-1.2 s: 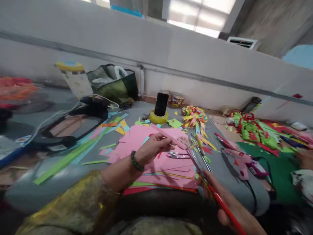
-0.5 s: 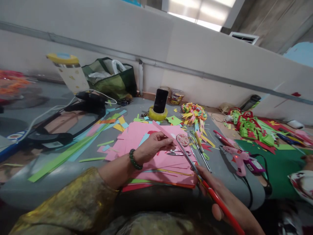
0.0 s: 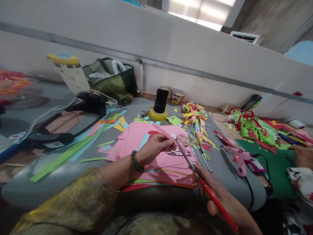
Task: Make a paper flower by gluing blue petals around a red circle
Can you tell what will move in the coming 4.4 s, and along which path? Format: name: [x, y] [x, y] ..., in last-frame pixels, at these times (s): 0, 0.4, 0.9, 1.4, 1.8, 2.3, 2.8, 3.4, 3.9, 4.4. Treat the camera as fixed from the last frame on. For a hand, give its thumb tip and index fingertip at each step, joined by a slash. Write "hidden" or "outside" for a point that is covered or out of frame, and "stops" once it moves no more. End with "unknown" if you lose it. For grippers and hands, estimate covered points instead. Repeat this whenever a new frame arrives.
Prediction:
scissors with red and yellow handles: [202, 181] [200, 181] [200, 182] [200, 182] [200, 182] [201, 184] [220, 168] [224, 169] stops
pink paper strip: [165, 133] [166, 134] [165, 134] [166, 135] [166, 135] [166, 135] [164, 136] [175, 148] [174, 155] [176, 155]
left hand: [178, 141]/[175, 144] [180, 143]/[176, 147] [180, 144]/[176, 149] [180, 146]/[176, 148] [181, 145]/[176, 148] [181, 146]/[176, 150] [179, 148]/[175, 149] [177, 157]/[170, 154] [184, 151]/[178, 162] [183, 157]/[172, 159]
right hand: [208, 209]/[192, 165] [207, 208]/[189, 165] [209, 207]/[187, 168] [209, 212]/[187, 171] [206, 208]/[188, 172] [197, 198]/[188, 175] [215, 161]/[216, 159] [195, 151]/[198, 140] [179, 146]/[177, 138] [181, 152]/[180, 136]

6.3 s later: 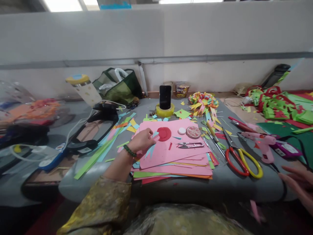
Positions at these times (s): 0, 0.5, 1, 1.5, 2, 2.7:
pink paper strip: [151, 141] [165, 145] [160, 137] [151, 135] [151, 139] [146, 137]
light blue notched paper strip: [152, 145] [166, 151] [166, 142] stops
left hand: [154, 142]/[152, 138] [179, 146]/[167, 146] [173, 131]/[162, 137] [160, 128]/[153, 132] [162, 128]/[157, 134] [168, 143]/[164, 145]

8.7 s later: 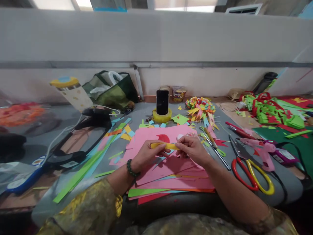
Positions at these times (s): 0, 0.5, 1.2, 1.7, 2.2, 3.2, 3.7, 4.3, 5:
yellow paper strip: [165, 146] [169, 156] [168, 160] [160, 166] [168, 160] [171, 161] [173, 160] [172, 161] [163, 170]
left hand: [170, 145]/[169, 149] [174, 158]/[170, 169] [174, 163]/[164, 175] [175, 155]/[170, 174] [175, 157]/[170, 171] [178, 158]/[172, 170] [179, 163]/[172, 176] [178, 162]/[173, 171] [180, 160]/[174, 172]
right hand: [173, 144]/[177, 148] [170, 154]/[173, 157] [172, 158]/[168, 159] [173, 161]/[169, 159] [173, 152]/[173, 158] [170, 157]/[174, 162] [172, 159]/[176, 163] stops

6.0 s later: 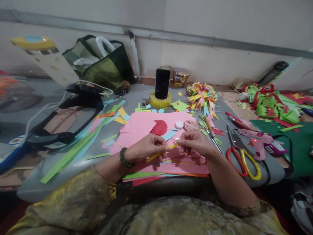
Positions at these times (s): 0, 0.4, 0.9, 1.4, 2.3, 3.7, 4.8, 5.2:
scissors with red and yellow handles: [240, 155] [240, 155] [240, 155] [240, 155] [240, 155] [226, 167] [213, 172] [213, 171]
yellow paper strip: [162, 151] [167, 149] [177, 146] [177, 149] [174, 128] [171, 123] [172, 126] [171, 126]
left hand: [177, 150]/[166, 155] [177, 152]/[165, 155] [174, 154]/[162, 152] [189, 147]/[174, 152] [189, 132]/[182, 136] [185, 129]/[180, 131] [187, 134]/[182, 137] [187, 135]/[182, 138]
right hand: [174, 141]/[181, 147] [177, 140]/[183, 146] [188, 141]/[190, 146] [192, 147]/[190, 150] [191, 137]/[185, 136] [233, 197]/[213, 150] [219, 200]/[195, 152] [219, 200]/[196, 152]

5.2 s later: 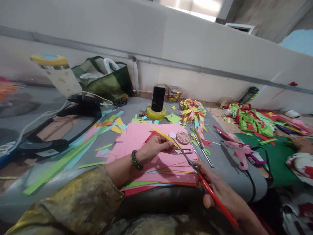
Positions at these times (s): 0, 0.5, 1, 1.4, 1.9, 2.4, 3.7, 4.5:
scissors with red and yellow handles: [202, 178] [203, 179] [201, 180] [201, 180] [202, 181] [204, 181] [222, 161] [233, 163]
yellow paper strip: [165, 136] [166, 136] [164, 136] [164, 137] [164, 136] [165, 136] [169, 140] [174, 142]
left hand: [178, 144]/[175, 147] [177, 140]/[175, 146] [180, 144]/[176, 148] [180, 146]/[176, 149] [178, 144]/[174, 146] [178, 144]/[174, 146] [179, 147]/[176, 152] [177, 151]/[172, 155]
right hand: [206, 204]/[187, 162] [209, 206]/[191, 162] [207, 206]/[187, 163] [207, 205]/[187, 166] [199, 201]/[189, 170] [194, 200]/[189, 168] [212, 150]/[211, 147] [179, 134]/[178, 125]

